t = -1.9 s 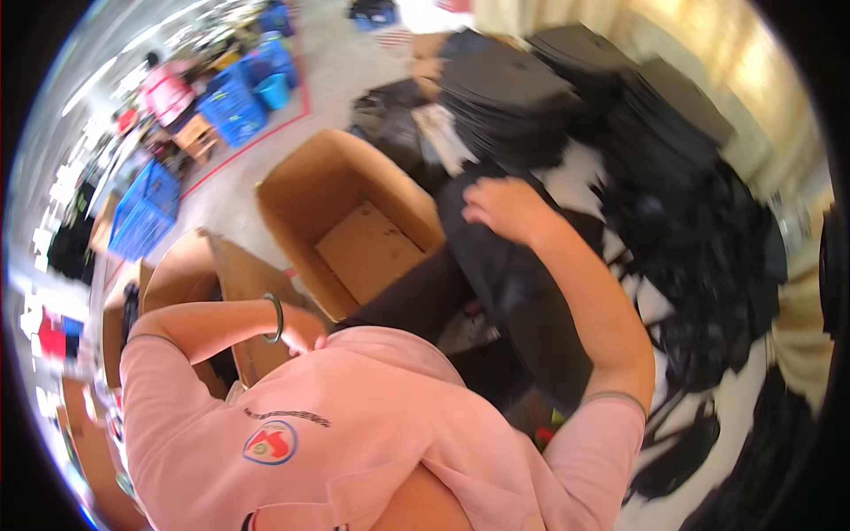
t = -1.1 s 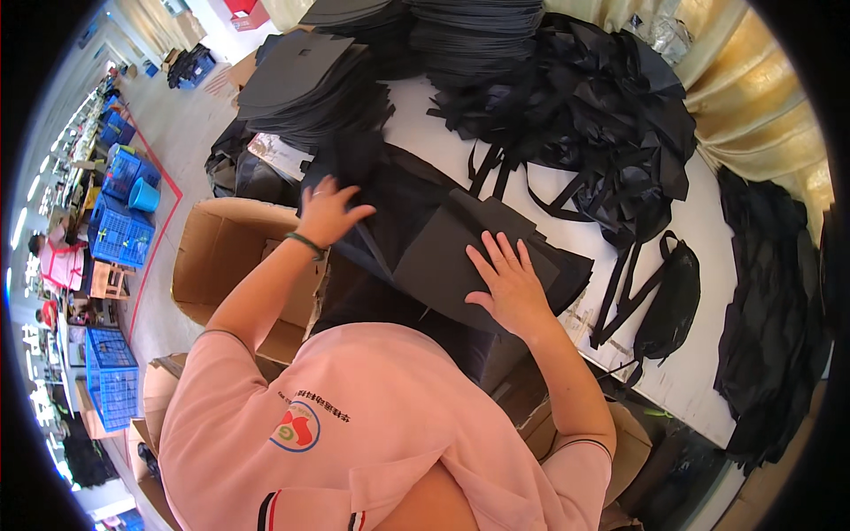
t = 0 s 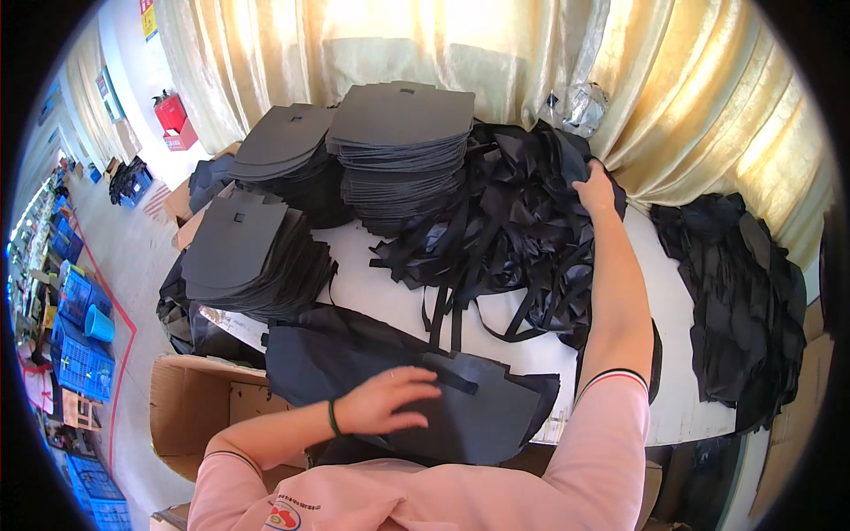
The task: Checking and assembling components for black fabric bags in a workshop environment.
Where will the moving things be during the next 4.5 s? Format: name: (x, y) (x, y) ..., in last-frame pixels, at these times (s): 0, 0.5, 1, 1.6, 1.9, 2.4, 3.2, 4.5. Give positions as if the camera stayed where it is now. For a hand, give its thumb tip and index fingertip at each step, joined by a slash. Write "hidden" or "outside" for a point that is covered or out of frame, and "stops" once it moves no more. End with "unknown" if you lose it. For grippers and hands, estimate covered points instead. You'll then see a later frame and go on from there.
black fabric piece with strap: (564, 166) (412, 289) (365, 360) outside (355, 498) (388, 492) (391, 408) (313, 425)
left hand: (424, 425)/(439, 391) (406, 255)/(417, 260) (336, 267)/(363, 258) (352, 381)/(385, 315) (355, 402)/(364, 377) (258, 393)/(250, 367) (288, 343)/(285, 324) (251, 285)/(247, 251)
right hand: (576, 184)/(590, 164) (396, 383)/(397, 364) (439, 281)/(430, 271) (308, 384)/(272, 370) (564, 358)/(535, 346) (569, 414)/(566, 407) (452, 440)/(449, 392) (360, 340)/(356, 340)

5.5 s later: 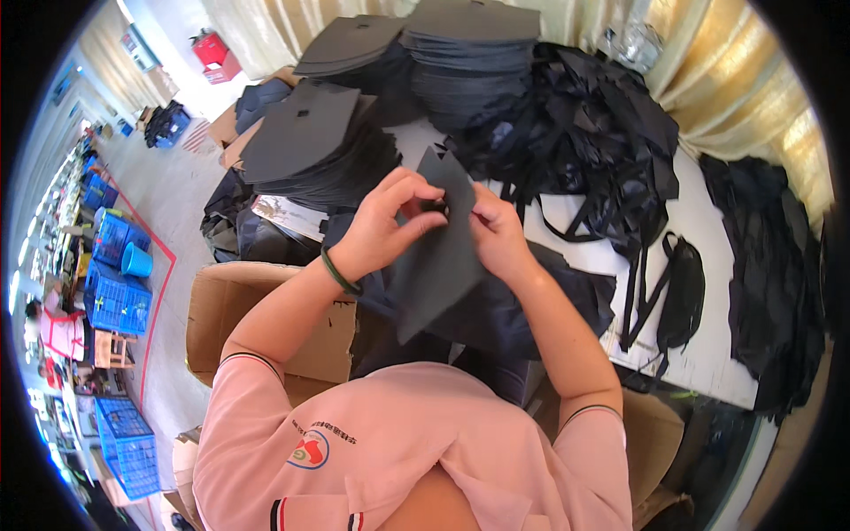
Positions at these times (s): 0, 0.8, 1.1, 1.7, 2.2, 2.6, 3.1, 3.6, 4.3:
black fabric piece with strap: (498, 305) (435, 269) (411, 271) stops
dark grey slotted panel: (441, 252) (519, 297) (517, 297) (512, 305) (509, 300) (525, 304) (521, 310) stops
black fabric piece with strap: hidden hidden hidden hidden hidden hidden (593, 133) (567, 212) (520, 190)
left hand: (436, 228)/(443, 195) (257, 173)/(257, 177) (452, 220)/(460, 191) (515, 279)/(538, 272) (532, 266)/(564, 235) (478, 364)/(521, 323) (496, 311)/(520, 263) (502, 192)/(511, 181) (470, 129)/(471, 112)
right hand: (455, 216)/(446, 210) (551, 271)/(549, 247) (550, 284)/(549, 247) (546, 289)/(549, 249) (548, 287)/(558, 253) (599, 223)/(607, 206) (573, 142)/(579, 129) (485, 271)/(477, 258) (549, 200)/(546, 197)

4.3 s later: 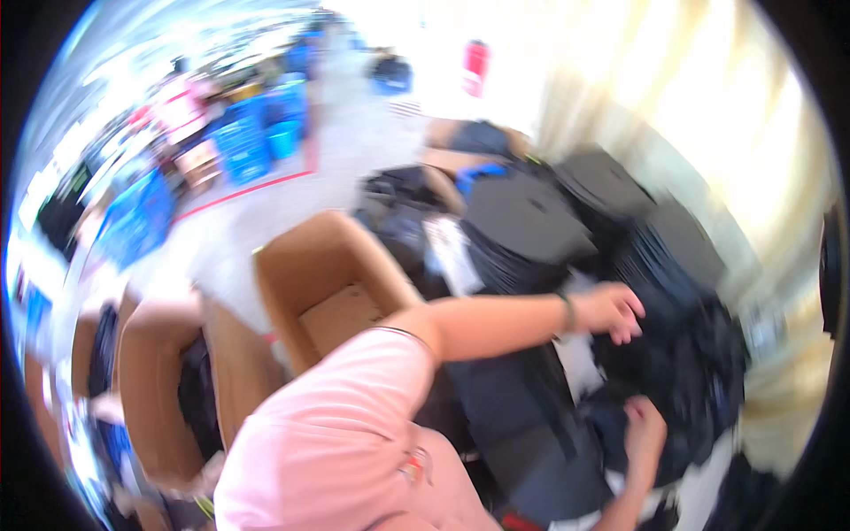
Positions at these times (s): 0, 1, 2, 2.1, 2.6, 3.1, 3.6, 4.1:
black fabric piece with strap: (624, 392) (697, 358) (715, 442) (705, 449) (529, 434) (530, 431) (504, 438) (526, 427)
left hand: (636, 329)/(643, 315) (714, 309)/(711, 297) (586, 348)/(590, 338) (567, 347)/(569, 338) (480, 311)/(477, 295) (484, 312)/(484, 299) (463, 315)/(467, 310) (494, 310)/(484, 300)
right hand: (633, 411)/(632, 408) (755, 273)/(759, 255) unknown

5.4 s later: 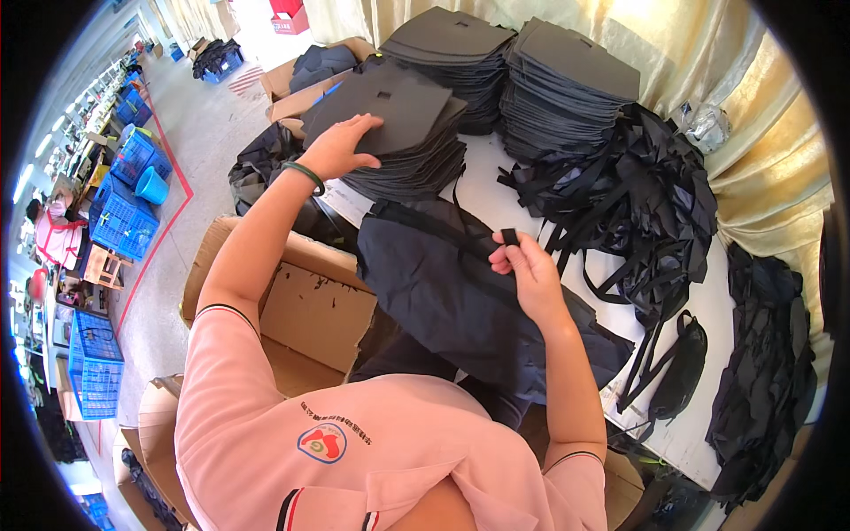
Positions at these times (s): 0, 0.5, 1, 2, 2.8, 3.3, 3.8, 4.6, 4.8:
black fabric piece with strap: (471, 305) (484, 294) (556, 349) (459, 297) (452, 276) (452, 276) (450, 313) stops
dark grey slotted panel: (379, 109) (461, 125) (499, 294) (538, 342) (527, 348) (532, 346) (536, 354) (531, 358) (528, 357)
left hand: (385, 157)/(384, 119) (401, 161)/(414, 148) (491, 271)/(508, 238) (321, 156)/(320, 155) (536, 323)/(537, 317) (547, 300)/(551, 270) (543, 331)/(554, 325) (547, 332)/(562, 318) (553, 334)/(563, 321)
right hand: (512, 247)/(499, 240) (523, 223)/(524, 230) (513, 251)/(513, 244) (581, 331)/(581, 304) (567, 333)/(577, 306) (579, 338)/(590, 314) (604, 336)/(610, 314) (587, 350)/(592, 337) (575, 358)/(585, 336)

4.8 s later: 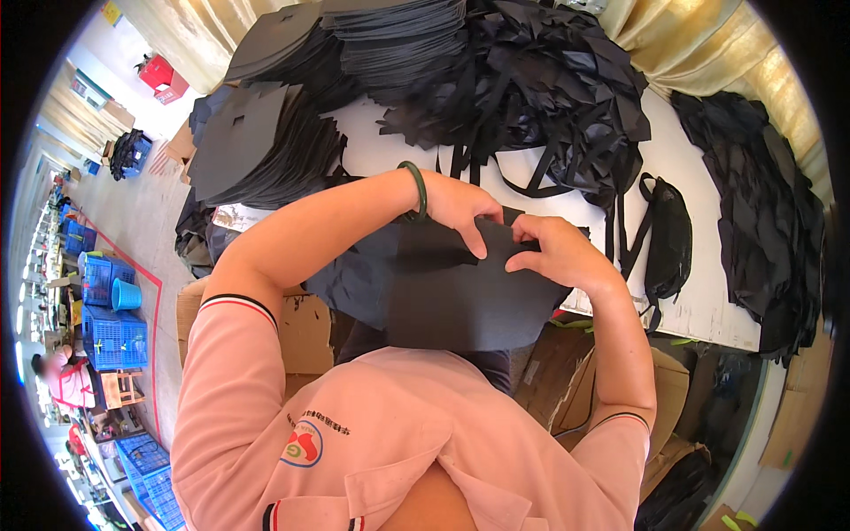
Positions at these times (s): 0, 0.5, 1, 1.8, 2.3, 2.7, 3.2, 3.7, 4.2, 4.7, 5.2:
stack of black bag fabrics and panels: hidden hidden hidden hidden hidden hidden hidden (411, 247) (445, 253) (461, 259) (397, 297)
black fabric piece with strap: (359, 279) (364, 289) (369, 301) (374, 302) (397, 289) (372, 249) (365, 253) (364, 250) (396, 256) (407, 259) (344, 310)
dark grey slotted panel: (467, 289) (472, 299) (485, 312) (485, 311) (508, 285) (488, 267) (489, 267) (506, 255) (517, 269) (524, 273) (462, 297)
left hand: (480, 256)/(491, 237) (484, 265)/(490, 264) (482, 282)/(488, 280) (481, 294)/(507, 279) (385, 285)/(399, 252) (321, 207)/(321, 185) (429, 336)/(469, 297) (449, 320)/(485, 281) (369, 252)/(393, 180) (382, 244)/(388, 213) (322, 301)/(319, 279)
right hand: (514, 270)/(517, 243) (516, 268)/(522, 243) (520, 287)/(522, 249) (524, 292)/(526, 248) (546, 275)/(555, 246) (529, 254)/(540, 229) (572, 246)/(591, 227) (557, 259)/(564, 241) (567, 283)/(593, 253) (572, 291)/(594, 263) (526, 294)/(548, 250)

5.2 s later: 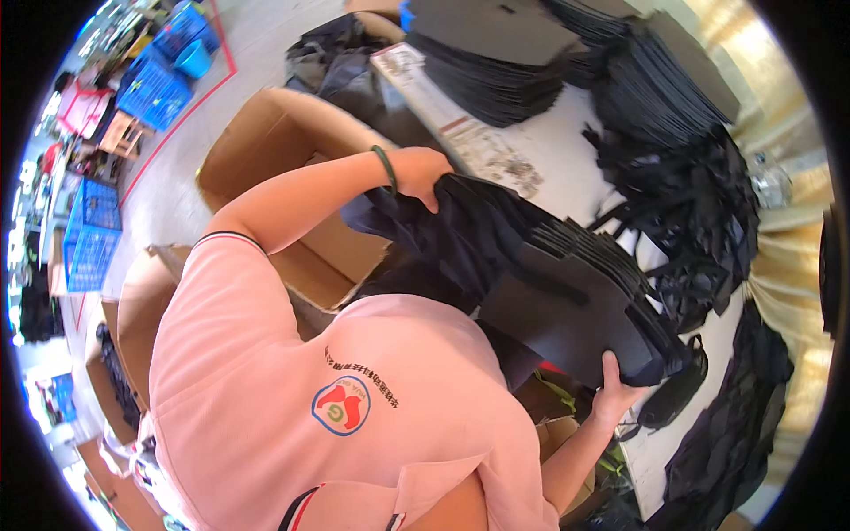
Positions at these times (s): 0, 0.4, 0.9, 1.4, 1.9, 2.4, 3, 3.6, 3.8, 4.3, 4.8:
stack of black bag fabrics and panels: (518, 272) (345, 185) (346, 246) (376, 235) (376, 235) hidden hidden hidden hidden hidden hidden
black fabric piece with strap: (452, 239) (305, 222) (329, 280) hidden hidden hidden hidden hidden hidden hidden hidden
dark grey slotted panel: (564, 316) (377, 181) (362, 237) hidden hidden hidden hidden hidden hidden hidden hidden
black fabric piece with strap: hidden hidden hidden hidden (720, 230) (699, 217) (692, 242) (753, 263) (740, 272) (699, 150) (584, 156)
left hand: (433, 212)/(444, 191) (304, 213)/(300, 202) (337, 275)/(324, 272) (372, 278)/(366, 275) (429, 202)/(439, 207) (662, 198)/(655, 202) (675, 228)/(679, 222) (593, 181)/(593, 179) (612, 140)/(615, 136) (723, 198)/(732, 179) (633, 120)/(635, 137)
right hand: (604, 353)/(638, 336) (400, 176)/(430, 129) (369, 212)/(379, 179) (384, 221)/(386, 208) (709, 238)/(733, 236) (663, 233)/(669, 229) (699, 242)/(751, 233) unknown

